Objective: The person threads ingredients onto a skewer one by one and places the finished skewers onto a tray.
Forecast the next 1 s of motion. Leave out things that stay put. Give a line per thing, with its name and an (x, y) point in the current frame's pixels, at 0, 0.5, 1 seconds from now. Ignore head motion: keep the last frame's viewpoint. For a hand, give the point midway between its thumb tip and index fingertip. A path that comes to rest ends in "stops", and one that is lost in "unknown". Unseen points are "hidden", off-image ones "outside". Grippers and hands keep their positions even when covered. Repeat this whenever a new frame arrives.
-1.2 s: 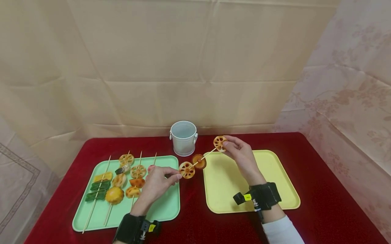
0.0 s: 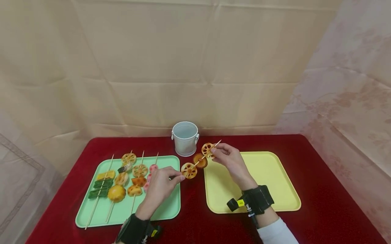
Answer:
wooden skewer with lotus root and mushroom: (197, 164) (177, 172) (166, 180)
lotus root slice: (208, 150) (186, 156) (172, 163)
left hand: (184, 177) (166, 190) (162, 198)

